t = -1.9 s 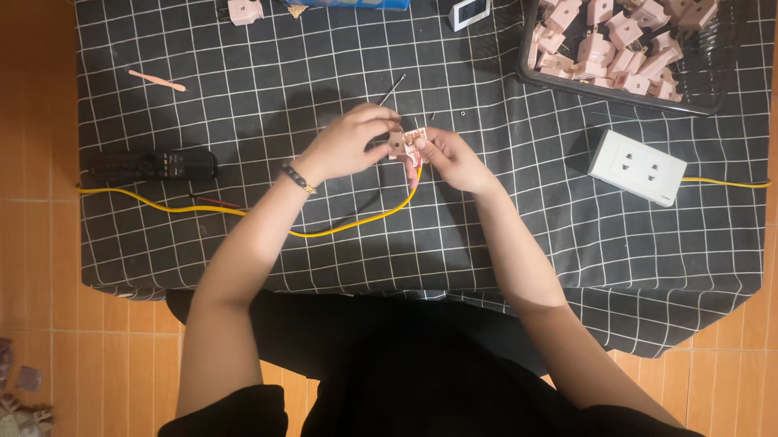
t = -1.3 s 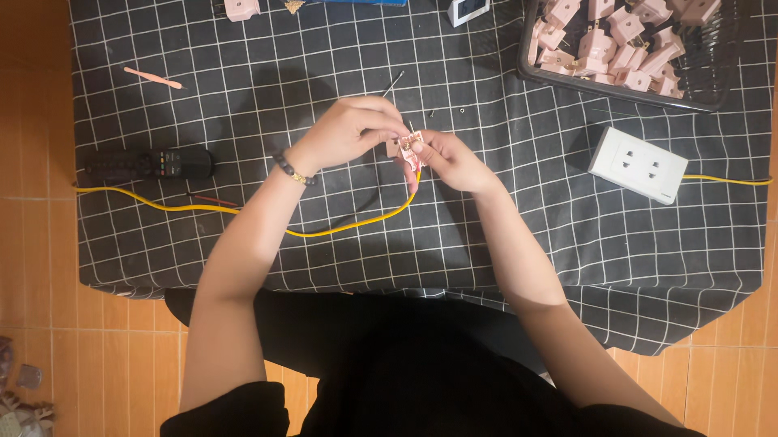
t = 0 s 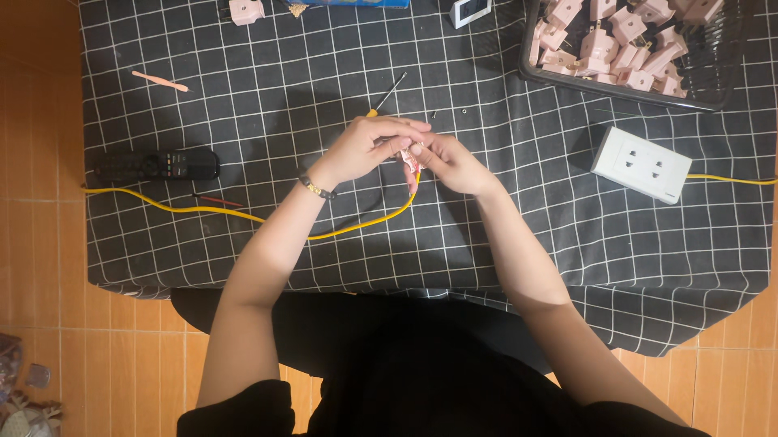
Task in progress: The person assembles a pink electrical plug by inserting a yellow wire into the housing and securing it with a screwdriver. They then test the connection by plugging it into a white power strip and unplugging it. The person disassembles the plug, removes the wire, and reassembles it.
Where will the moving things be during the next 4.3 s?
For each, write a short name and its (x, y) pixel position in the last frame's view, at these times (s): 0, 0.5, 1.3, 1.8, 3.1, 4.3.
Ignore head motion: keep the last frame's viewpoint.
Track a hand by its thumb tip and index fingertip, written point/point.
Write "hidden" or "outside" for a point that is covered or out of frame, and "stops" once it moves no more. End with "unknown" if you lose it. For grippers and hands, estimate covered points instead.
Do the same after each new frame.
pink plug body with prongs: (411, 152) (416, 151) (425, 135) (425, 131) (434, 126) (437, 124)
pink plug cover: hidden hidden (398, 156) (397, 150) (432, 125) (435, 122)
yellow plug wire: (309, 238) (308, 239) (270, 221) (278, 222) (286, 218) (288, 219)
left hand: (409, 139)/(425, 138) (411, 137)/(426, 138) (401, 160)/(408, 147) (395, 160)/(397, 137) (435, 140)/(443, 118) (433, 141)/(444, 123)
right hand: (399, 152)/(396, 170) (400, 153)/(396, 164) (411, 128)/(406, 146) (413, 125)/(409, 143) (421, 117)/(417, 134) (419, 122)/(415, 138)

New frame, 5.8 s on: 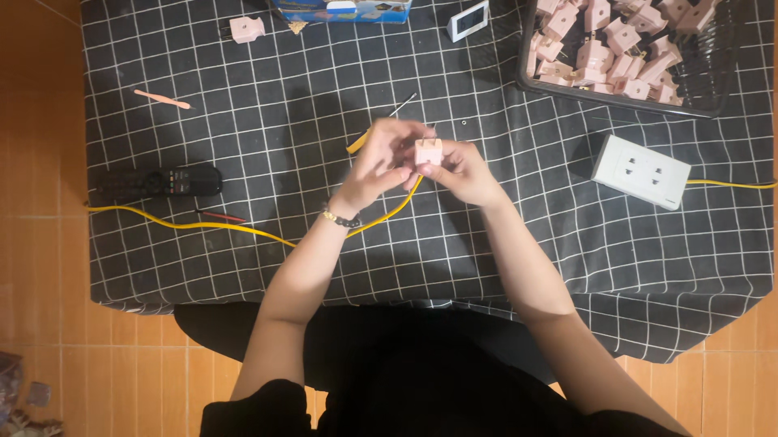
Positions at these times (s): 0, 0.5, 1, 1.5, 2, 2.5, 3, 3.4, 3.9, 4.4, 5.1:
pink plug body with prongs: (428, 153) (411, 154) (403, 159) (424, 138) (421, 128) (414, 134) (409, 144) (420, 150) (436, 139) (433, 133) (425, 129)
pink plug cover: (428, 152) (411, 153) (403, 158) (424, 137) (421, 127) (414, 133) (409, 143) (420, 149) (436, 138) (433, 131) (425, 128)
yellow plug wire: (282, 240) (273, 247) (260, 242) (273, 237) (279, 235) (277, 238) (272, 240) (272, 236) (279, 229) stops
left hand: (420, 173)/(413, 140) (424, 148)/(433, 140) (419, 104)/(440, 122) (438, 147)/(432, 134) (418, 136)/(420, 132) (416, 139)/(410, 103) (397, 118)/(406, 110) (461, 130)/(466, 124) (461, 141)/(461, 121) (413, 126)/(401, 102) (414, 134)/(406, 114)
right hand: (409, 174)/(411, 172) (394, 170)/(399, 175) (403, 169)/(395, 156) (415, 150)/(407, 137) (413, 136)/(408, 125) (406, 145)/(404, 128) (406, 153)/(398, 147) (419, 160)/(413, 142) (432, 151)/(430, 128) (430, 144)/(430, 115) (420, 139)/(418, 119)

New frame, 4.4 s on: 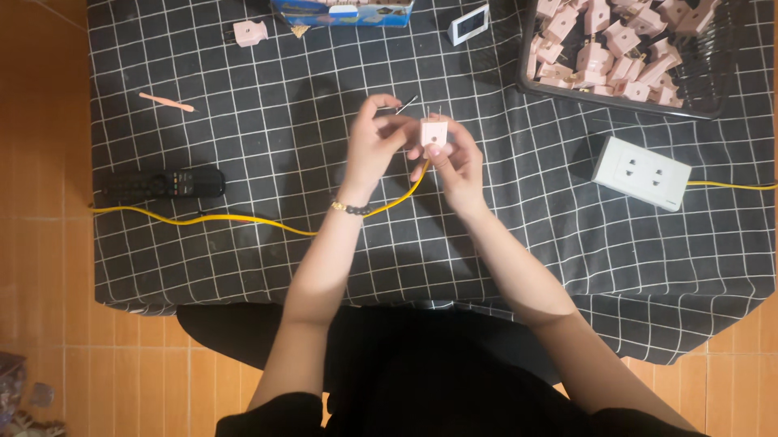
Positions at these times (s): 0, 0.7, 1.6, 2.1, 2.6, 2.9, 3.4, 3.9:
pink plug body with prongs: (434, 135) (426, 131) (440, 117) (455, 107) (453, 109) (453, 110) (453, 109) (445, 112)
pink plug cover: (434, 134) (426, 130) (440, 116) (455, 107) (453, 108) (453, 108) (453, 108) hidden
yellow plug wire: (286, 228) (280, 229) (282, 218) (283, 199) (284, 201) stops
yellow-handled screwdriver: (402, 108) (402, 108) (368, 131) (376, 131) (409, 152) (412, 149) (406, 141) (441, 142)
left hand: (414, 129)/(403, 104) (416, 136)/(407, 116) (352, 105)/(353, 103) (385, 129)/(374, 121) (422, 158)/(409, 153) (425, 159)/(409, 152) (422, 142)/(405, 142) (454, 127)/(445, 122)
right hand: (431, 146)/(431, 117) (422, 141)/(420, 121) (433, 125)/(431, 120) (449, 116)/(447, 108) (447, 118)/(447, 109) (446, 118)/(446, 109) (445, 116)/(446, 107) (440, 123)/(445, 113)

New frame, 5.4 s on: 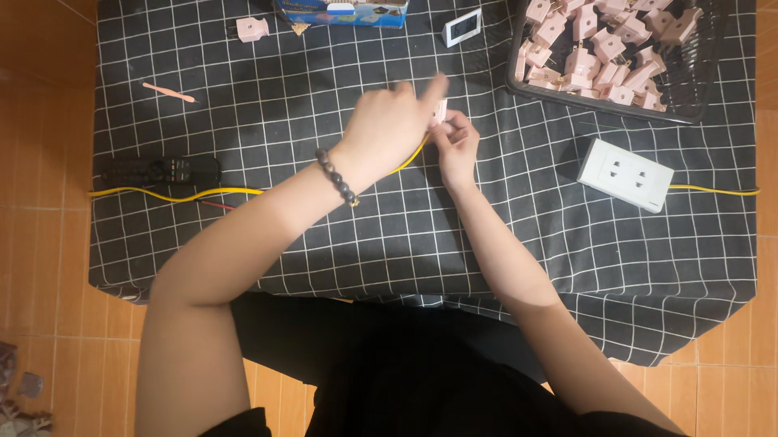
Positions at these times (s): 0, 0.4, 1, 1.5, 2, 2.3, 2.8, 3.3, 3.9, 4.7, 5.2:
pink plug body with prongs: (439, 112) (440, 112) (439, 109) (438, 109) (438, 110) (436, 110) (421, 125) (436, 120) (425, 150) (387, 131) (369, 122)
pink plug cover: hidden hidden hidden hidden hidden (436, 110) (420, 124) (436, 120) (425, 150) (387, 131) (369, 122)
yellow plug wire: (258, 192) (255, 191) (266, 193) (265, 194) (264, 192) (272, 194) (257, 202) (272, 210) (270, 245) (251, 239) (247, 244)
yellow-handled screwdriver: hidden hidden hidden hidden hidden hidden (379, 143) (313, 124) stops
white power strip: (626, 175) (626, 175) (626, 175) (626, 175) (626, 175) (626, 175) (626, 175) (626, 175) (626, 175) (628, 172) (456, 139)
left hand: (429, 113)/(435, 82) (425, 112)/(433, 80) (437, 125)/(437, 104) (435, 117)/(437, 101) (448, 128)/(437, 121) (418, 124)/(418, 108) (369, 152)/(388, 132) (356, 145)/(359, 130) (430, 165)/(422, 130) (373, 124)/(384, 113) (347, 117)/(362, 103)
right hand: (432, 121)/(435, 115) (432, 120)/(435, 114) (429, 122)/(433, 112) (432, 122)/(436, 112) (435, 123)/(436, 115) (430, 122)/(433, 111) (416, 134)/(421, 119) (430, 119)/(432, 114) (433, 147)/(423, 156) (584, 191)/(615, 141) (426, 170)/(433, 107)

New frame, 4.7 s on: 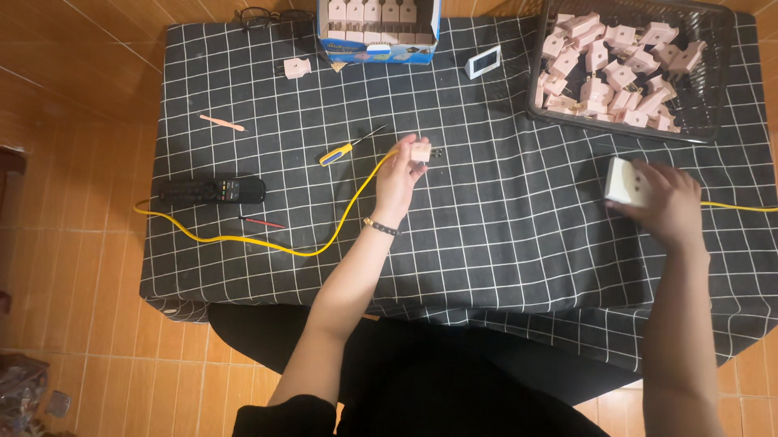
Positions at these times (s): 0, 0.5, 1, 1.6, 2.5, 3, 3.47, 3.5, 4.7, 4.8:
pink plug body with prongs: (418, 152) (401, 144) (406, 146) (450, 147) (447, 149) (449, 150) (448, 151) (448, 150) (479, 142) (478, 142)
pink plug cover: (418, 152) (401, 144) (406, 146) hidden hidden hidden hidden hidden hidden hidden
yellow plug wire: (292, 251) (288, 256) (287, 266) (311, 206) (312, 222) (312, 220) (313, 223) (312, 222) (320, 193) (319, 196)
white power strip: (648, 187) (488, 155) (460, 156) (472, 156) (472, 154) (473, 154) (474, 152) (474, 151) (485, 153) (484, 154)
left hand: (405, 145)/(415, 137) (382, 140)/(395, 128) (404, 145)/(398, 133) (456, 154)/(451, 138) (460, 175)/(451, 136) (460, 174)/(452, 137) (458, 172)/(451, 135) (458, 172)/(450, 134) (487, 151)/(480, 138) (486, 152)/(478, 138)
right hand: (607, 206)/(633, 159) (457, 184)/(465, 128) (428, 192)/(440, 133) (443, 182)/(458, 131) (448, 188)/(463, 127) (449, 185)/(462, 130) (459, 185)/(470, 128) (459, 185)/(470, 129) (458, 180)/(487, 106) (458, 181)/(487, 105)

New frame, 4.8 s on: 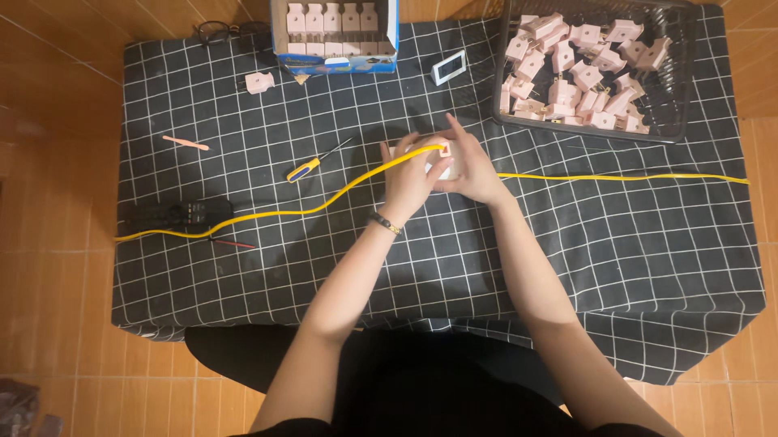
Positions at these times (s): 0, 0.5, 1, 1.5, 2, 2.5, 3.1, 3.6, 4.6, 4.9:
pink plug body with prongs: (444, 149) (440, 157) (440, 157) (440, 158) (440, 158) (410, 146) (414, 145) (420, 139) (417, 145) (414, 146)
yellow plug wire: (284, 212) (288, 223) (288, 221) (288, 221) (289, 222) (283, 240) (275, 239) (273, 234) (300, 241) (290, 240)
white power strip: (445, 164) (439, 165) (438, 164) (437, 165) (438, 166) (436, 164) (579, 188) (618, 184) stops
left hand: (451, 159)/(444, 145) (449, 167)/(444, 149) (448, 166)/(443, 148) (448, 167)/(443, 148) (448, 169)/(443, 149) (423, 157)/(419, 141) (410, 153)/(408, 136) (392, 145)/(408, 134) (312, 176)/(310, 161) (304, 181)/(309, 160)
right hand: (425, 190)/(448, 113) (429, 195)/(434, 133) (428, 191)/(433, 133) (429, 192)/(434, 134) (427, 194)/(434, 136) (424, 196)/(433, 139) (566, 216)/(595, 169) (511, 170)/(538, 145) (425, 148)/(411, 147) (422, 149)/(409, 144)

